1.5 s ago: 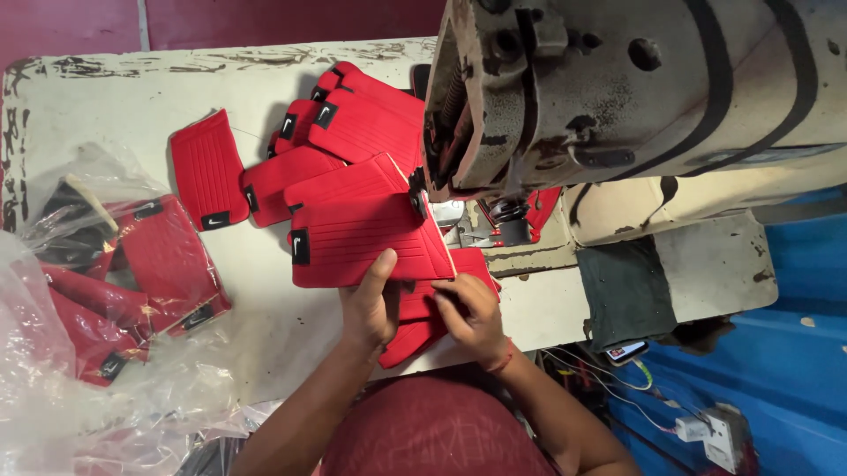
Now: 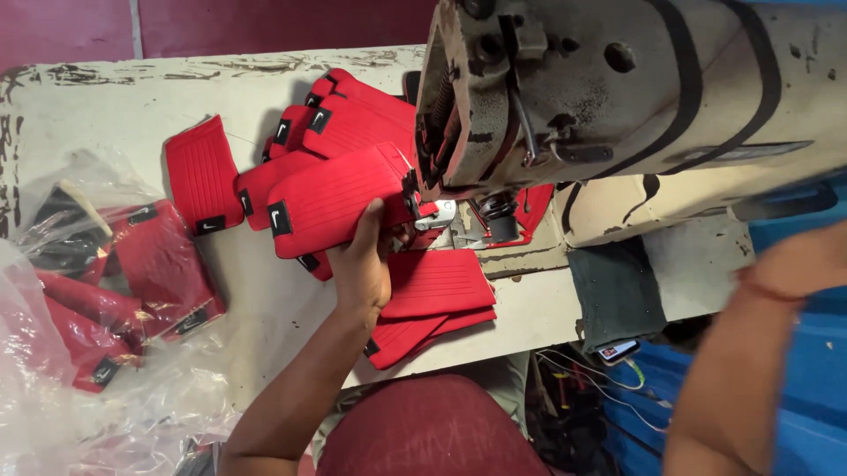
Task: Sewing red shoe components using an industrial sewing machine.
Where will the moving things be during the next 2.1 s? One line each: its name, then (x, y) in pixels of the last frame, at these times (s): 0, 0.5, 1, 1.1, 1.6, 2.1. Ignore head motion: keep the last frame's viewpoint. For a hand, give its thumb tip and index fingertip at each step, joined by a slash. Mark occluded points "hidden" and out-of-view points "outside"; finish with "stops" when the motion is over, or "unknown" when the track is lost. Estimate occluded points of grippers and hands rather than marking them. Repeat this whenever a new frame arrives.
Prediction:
red ribbed shoe piece with black logo tag: (339, 201) (349, 195) (315, 162) (306, 162) (299, 173) (299, 173)
red ribbed shoe piece with black logo tag: (433, 283) (433, 283) (433, 283) (433, 283) (427, 289) (355, 324)
left hand: (375, 205)/(372, 193) (398, 210)/(404, 206) (336, 171)/(332, 167) (321, 176)/(327, 178) (443, 340)/(441, 346) (422, 333)/(407, 288)

